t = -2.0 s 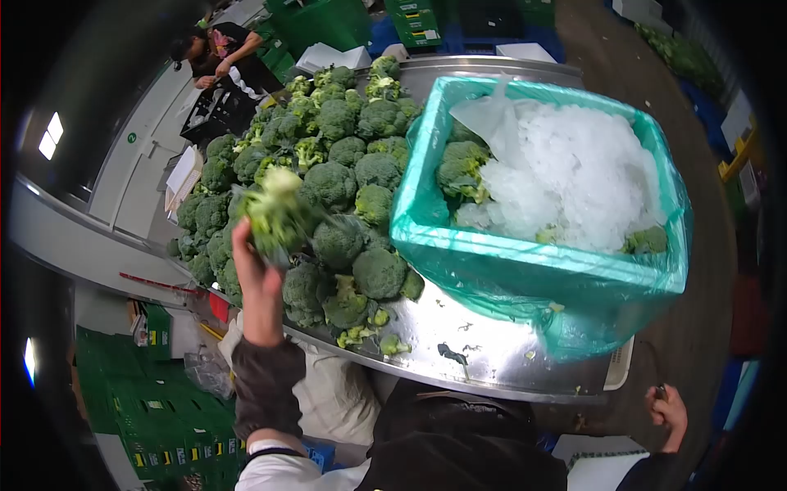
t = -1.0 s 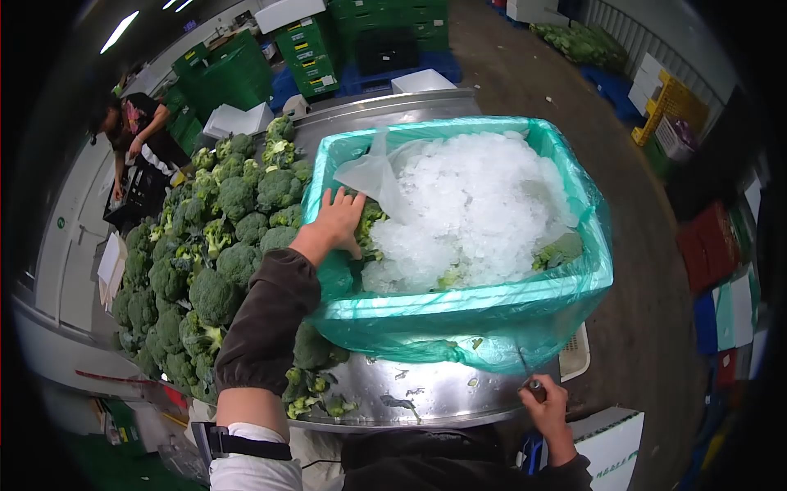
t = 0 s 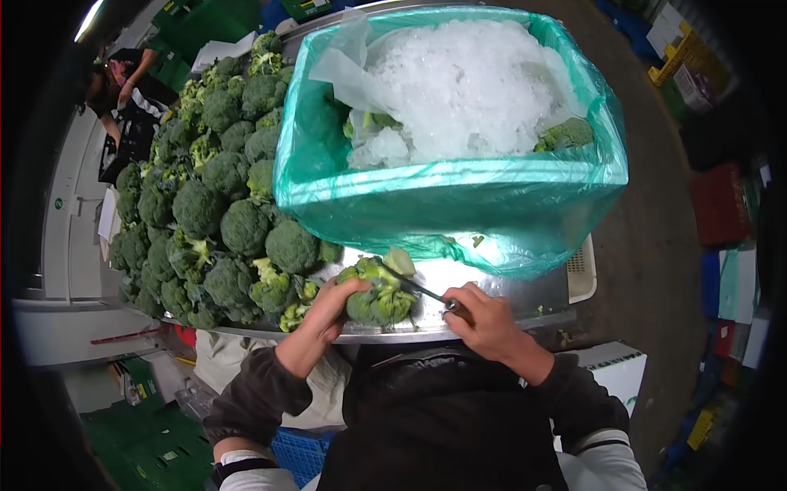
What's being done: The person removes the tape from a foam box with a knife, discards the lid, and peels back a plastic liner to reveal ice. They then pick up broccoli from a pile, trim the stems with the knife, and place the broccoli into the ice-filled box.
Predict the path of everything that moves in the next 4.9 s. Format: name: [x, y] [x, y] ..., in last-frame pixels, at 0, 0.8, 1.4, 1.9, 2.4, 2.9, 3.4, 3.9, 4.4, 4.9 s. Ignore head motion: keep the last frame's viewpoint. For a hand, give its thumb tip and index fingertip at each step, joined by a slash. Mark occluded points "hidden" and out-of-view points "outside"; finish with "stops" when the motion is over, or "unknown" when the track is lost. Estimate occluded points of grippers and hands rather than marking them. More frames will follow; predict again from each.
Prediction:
curved knife: [421, 290] [433, 297] [436, 314] [493, 327] [455, 302] [439, 303] [408, 282] [396, 293] [353, 307] [409, 307]
broccoli head: [378, 291] [394, 284] [390, 296] [397, 297] [385, 305] [331, 309] [297, 308] [295, 297] [310, 288] [362, 324]
left hand: [365, 283]/[366, 274] [394, 277]/[369, 273] [389, 301]/[373, 276] [396, 314]/[383, 271] [385, 317]/[373, 284] [318, 333]/[318, 280] [272, 309]/[305, 285] [268, 306]/[301, 283] [281, 294]/[292, 281] [332, 311]/[357, 309]
right hand: [450, 316]/[449, 299] [432, 304]/[443, 298] [471, 329]/[481, 315] [497, 336]/[507, 322] [472, 314]/[483, 298] [439, 315]/[448, 307] [426, 319]/[430, 316] [409, 321]/[413, 314] [382, 324]/[383, 307] [427, 316]/[436, 301]

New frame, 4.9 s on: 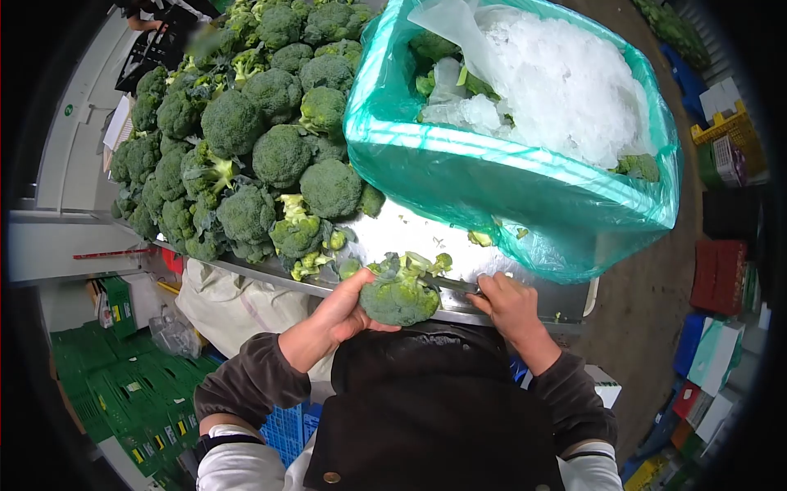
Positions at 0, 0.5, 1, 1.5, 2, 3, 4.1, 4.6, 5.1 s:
curved knife: [455, 285] [429, 276] [472, 266] [512, 277] [580, 227] [698, 71] [637, 130] [652, 256] [565, 247]
white liner sheet: [453, 27] [453, 27] [453, 27] [453, 27] [472, 24] [596, 36] [598, 85] stops
broccoli head: [401, 292] [424, 306] [242, 112] hidden hidden hidden hidden hidden hidden
broccoli head: hidden hidden hidden hidden hidden hidden [458, 19] [452, 32] [410, 118]
left hand: [376, 272]/[398, 275] [399, 278]/[419, 288] [217, 118]/[211, 94] [298, 31]/[282, 35] outside [503, 27]/[504, 8] [463, 2]/outside [428, 51]/[465, 19] [391, 116]/[393, 75]
right hand: [470, 298]/[485, 286] [468, 302]/[482, 298] [486, 293]/[500, 291] [508, 296]/[519, 283] [562, 229]/[575, 222] [664, 75]/[672, 82] [638, 163]/[644, 170] [637, 250]/[647, 236] [554, 264]/[566, 253]

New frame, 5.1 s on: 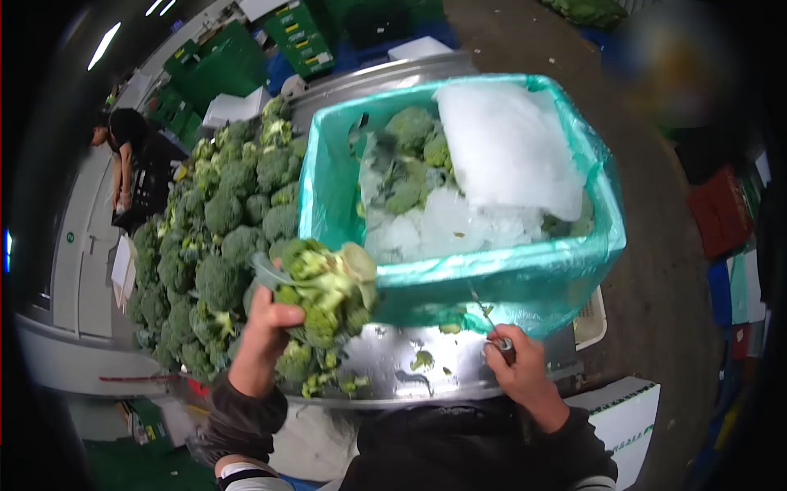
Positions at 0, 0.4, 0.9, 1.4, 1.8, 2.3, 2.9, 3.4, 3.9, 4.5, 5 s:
curved knife: [494, 329] [410, 367] [419, 364] [436, 372] [447, 372] [437, 367] [458, 365] [433, 339] [409, 349] [416, 342] [413, 341]
broccoli head: [320, 290] [378, 377] [385, 380] [402, 378] [399, 372] [422, 384] [406, 387] [337, 380] [249, 316] [160, 234] hidden
left hand: [299, 302]/[306, 251] [370, 388]/[360, 355] [394, 397]/[362, 354] [388, 384]/[374, 353] [360, 354]/[398, 350] [388, 363]/[430, 367] [367, 392]/[401, 359] [323, 417]/[314, 335] [218, 330]/[237, 302] [169, 229]/[146, 211] [268, 152]/[273, 130]
right hand: [489, 347]/[495, 335] [437, 387]/[445, 379] [453, 389]/[456, 374] [473, 387]/[479, 377] [479, 382]/[486, 369] [478, 368]/[480, 356] [485, 377]/[492, 370] [449, 365]/[462, 361] [424, 368]/[438, 365] [427, 360]/[438, 354] [428, 359]/[438, 353]

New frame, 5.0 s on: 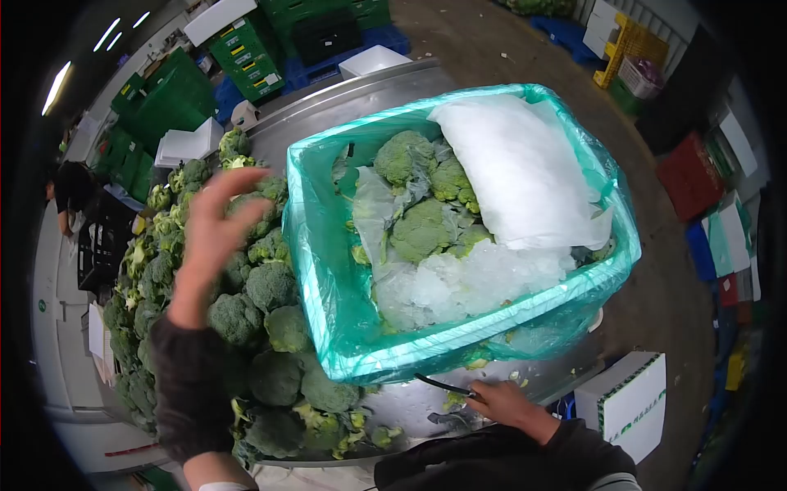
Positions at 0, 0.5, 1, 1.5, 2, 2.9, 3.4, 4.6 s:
curved knife: [448, 388] [479, 399] [518, 378] [465, 445] [512, 388] [459, 395] [454, 391] [463, 440]
broccoli head: [425, 230] [424, 227] [362, 396] [454, 452] [381, 447] [137, 292] hidden hidden
broccoli head: [406, 158] [406, 158] [406, 158] [406, 158] [406, 158] [406, 158] [406, 158] [448, 436]
left hand: [249, 214]/[251, 183] [394, 260]/[426, 212] [340, 440]/[325, 359] [433, 471]/[435, 432] [361, 479]/[334, 423] [136, 289]/[122, 281] [379, 181]/[393, 123] [435, 442]/[432, 426]
right hand: [468, 402]/[476, 393] [497, 414]/[505, 407] [519, 401]/[527, 392] [505, 436]/[516, 425] [527, 407]/[538, 401] [469, 411]/[483, 403] [470, 409]/[480, 398] [493, 442]/[511, 425]

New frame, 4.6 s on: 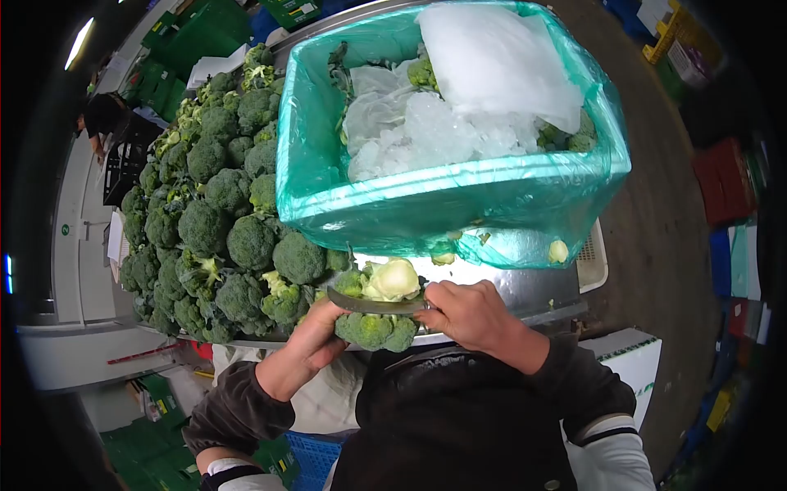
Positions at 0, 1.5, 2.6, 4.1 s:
curved knife: [384, 306] [379, 255] [452, 270] [560, 104]
broccoli head: [378, 307] [246, 277] hidden hidden
left hand: [356, 301]/[365, 292] [252, 300]/[216, 261] [369, 89]/[377, 53] [435, 89]/[430, 20]
right hand: [417, 321]/[442, 307] [380, 312]/[390, 310] [460, 291]/[470, 280] [592, 136]/[593, 128]

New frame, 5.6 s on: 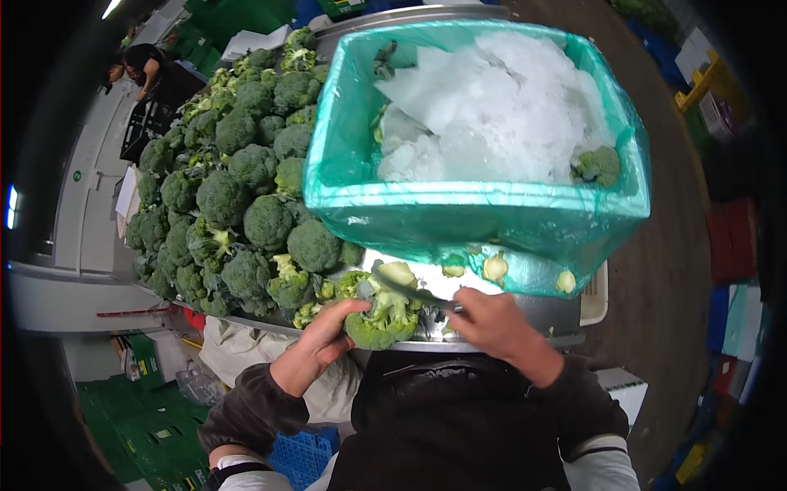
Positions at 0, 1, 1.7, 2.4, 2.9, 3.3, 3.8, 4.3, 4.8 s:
curved knife: [416, 292] [425, 330] [423, 316] [414, 278] [418, 304] [416, 303] [403, 290] [374, 278] [366, 284]
broccoli head: [384, 308] [369, 325] [381, 305] [376, 291] [365, 307] [357, 295] [333, 299] [335, 303] [351, 320]
left hand: [364, 303]/[373, 300] [373, 325]/[350, 293] [385, 340]/[365, 282] [370, 314]/[363, 262] [357, 333]/[349, 276] [361, 318]/[335, 276] [318, 323]/[308, 274] [292, 302]/[332, 291] [317, 312]/[347, 309]
right hand: [459, 316]/[466, 302] [467, 334]/[472, 320] [451, 326]/[455, 319] [433, 293]/[438, 289] [449, 312]/[456, 304] [414, 314]/[422, 311] [418, 318]/[433, 323] [390, 301]/[394, 290] [363, 284]/[365, 284]

